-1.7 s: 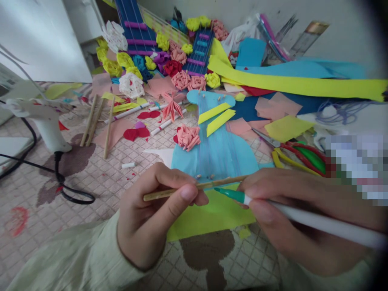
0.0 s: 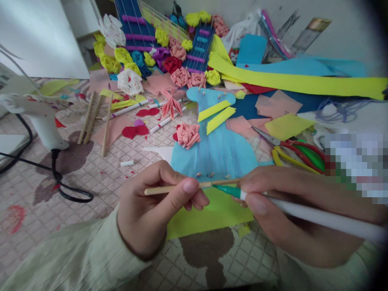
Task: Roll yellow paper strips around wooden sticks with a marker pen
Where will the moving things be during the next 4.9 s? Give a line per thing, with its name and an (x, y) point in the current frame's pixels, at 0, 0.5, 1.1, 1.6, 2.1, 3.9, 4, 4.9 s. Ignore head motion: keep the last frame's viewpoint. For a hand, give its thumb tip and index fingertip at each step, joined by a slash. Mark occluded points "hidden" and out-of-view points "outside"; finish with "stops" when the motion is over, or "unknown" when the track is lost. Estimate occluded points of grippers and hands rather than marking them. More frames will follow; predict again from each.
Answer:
thin wooden stick: (202, 185) (202, 181) (202, 186) (202, 187) (202, 188) (205, 171) (205, 172) (202, 181)
white marker with green tip: (306, 212) (308, 211) (307, 217) (306, 217) (304, 217) hidden (333, 184) (300, 198)
left hand: (194, 182)/(183, 202) (191, 171)/(177, 195) (195, 178)/(187, 200) (196, 179)/(184, 201) (198, 180)/(189, 202) (182, 169)/(186, 168) (183, 171)/(187, 170) (187, 181)/(194, 182)

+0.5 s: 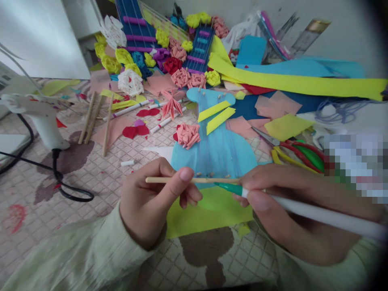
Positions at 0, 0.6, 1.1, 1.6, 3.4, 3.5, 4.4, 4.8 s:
thin wooden stick: (202, 180) (202, 185) (203, 186) (203, 187) (205, 170) (205, 171) (203, 180) (202, 180)
white marker with green tip: (306, 209) (305, 215) (304, 215) (302, 215) hidden (330, 182) (298, 196) (298, 197)
left hand: (192, 170)/(177, 194) (196, 177)/(188, 199) (196, 178)/(185, 200) (198, 179)/(189, 200) (182, 169)/(187, 167) (184, 170)/(188, 169) (187, 180)/(194, 181) (189, 179)/(194, 181)
right hand: (248, 189)/(246, 194) (253, 186)/(246, 197) (250, 182)/(245, 198) (249, 191)/(245, 202) unknown

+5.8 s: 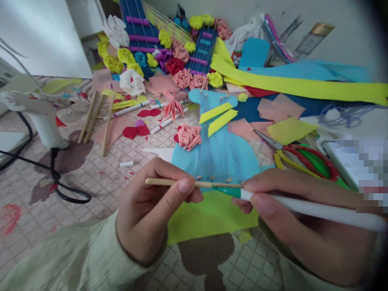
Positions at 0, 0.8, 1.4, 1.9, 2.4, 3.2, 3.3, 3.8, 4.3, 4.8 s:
white marker with green tip: (303, 207) (303, 205) (303, 207) (304, 209) (302, 210) (375, 179) hidden (323, 168) (329, 171) (330, 166)
left hand: (189, 181)/(194, 186) (192, 181)/(192, 193) (188, 173)/(182, 192) (191, 174)/(183, 194) (192, 177)/(183, 195) (180, 164)/(170, 189) (173, 160)/(165, 187) (182, 161)/(177, 168) (179, 178)/(184, 180) unknown
right hand: (251, 191)/(247, 199) (248, 190)/(246, 198) (247, 190)/(243, 195) (248, 193)/(244, 198) (247, 194)/(241, 202) (352, 163)/(343, 134) (316, 162)/(315, 133) (265, 145)/(274, 131) (290, 140)/(291, 123) (305, 134)/(292, 126)

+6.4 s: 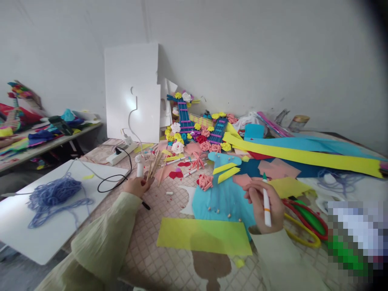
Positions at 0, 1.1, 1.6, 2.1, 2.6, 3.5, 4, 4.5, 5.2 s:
thin wooden stick: (149, 172) (143, 180) (143, 180) (143, 180) (143, 180) (143, 180) (148, 174) (169, 190) (223, 232)
white marker with green tip: (267, 205) (272, 205) (266, 233) (250, 237) (256, 267) (171, 164) (181, 165) stops
small white marker cap: (169, 193) (172, 199) (197, 221) (204, 232) (204, 265) hidden hidden hidden hidden
left hand: (152, 183)/(145, 187) (173, 199)/(175, 198) (192, 224)/(195, 220) (200, 237)/(208, 231) (205, 263)/(207, 282) (159, 183)/(156, 187) (151, 185)/(143, 191) (167, 206)/(165, 206) (202, 230)/(199, 231)
right hand: (250, 188)/(250, 185) (257, 189)/(241, 182) (248, 214)/(238, 233) (230, 220)/(223, 237) (224, 249)/(222, 265) (288, 250)/(282, 248) (294, 252)/(285, 251) (294, 251)/(283, 250) (255, 239)/(249, 233)

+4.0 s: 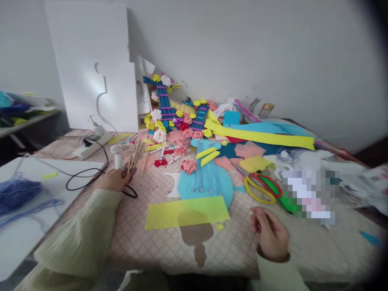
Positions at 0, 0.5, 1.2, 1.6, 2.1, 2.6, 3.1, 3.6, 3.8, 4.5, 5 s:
thin wooden stick: (129, 163) (154, 176) (206, 203) (206, 200) (203, 194) (204, 193) (205, 193) (205, 193) (204, 192) (202, 195) (201, 198)
left hand: (134, 175)/(126, 182) (153, 191)/(150, 192) (188, 207)/(186, 209) (190, 208)/(189, 209) (188, 202)/(188, 202) (188, 204)/(194, 202) (189, 203)/(194, 201) (188, 203)/(194, 201) (188, 202)/(194, 201) (189, 205)/(197, 203) (190, 205)/(196, 205)
right hand: (258, 209)/(252, 210) (258, 208)/(251, 210) (231, 206)/(227, 203) (229, 203)/(226, 201) (227, 200)/(221, 197) (227, 201)/(223, 197) (227, 201)/(224, 199) (226, 199)/(224, 199) (225, 198)/(223, 199) (224, 198)/(223, 199) (237, 197)/(233, 195)

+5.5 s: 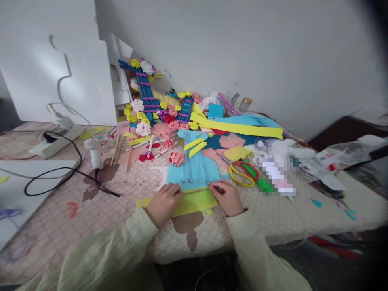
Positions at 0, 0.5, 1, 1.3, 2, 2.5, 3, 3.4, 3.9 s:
right hand: (211, 186)/(209, 187) (210, 187)/(208, 187) (213, 187)/(209, 186) (214, 187)/(210, 186) (212, 165)/(211, 165) (161, 146)/(161, 144) (151, 152)/(149, 148) (143, 144)/(141, 140) (154, 139)/(152, 139)

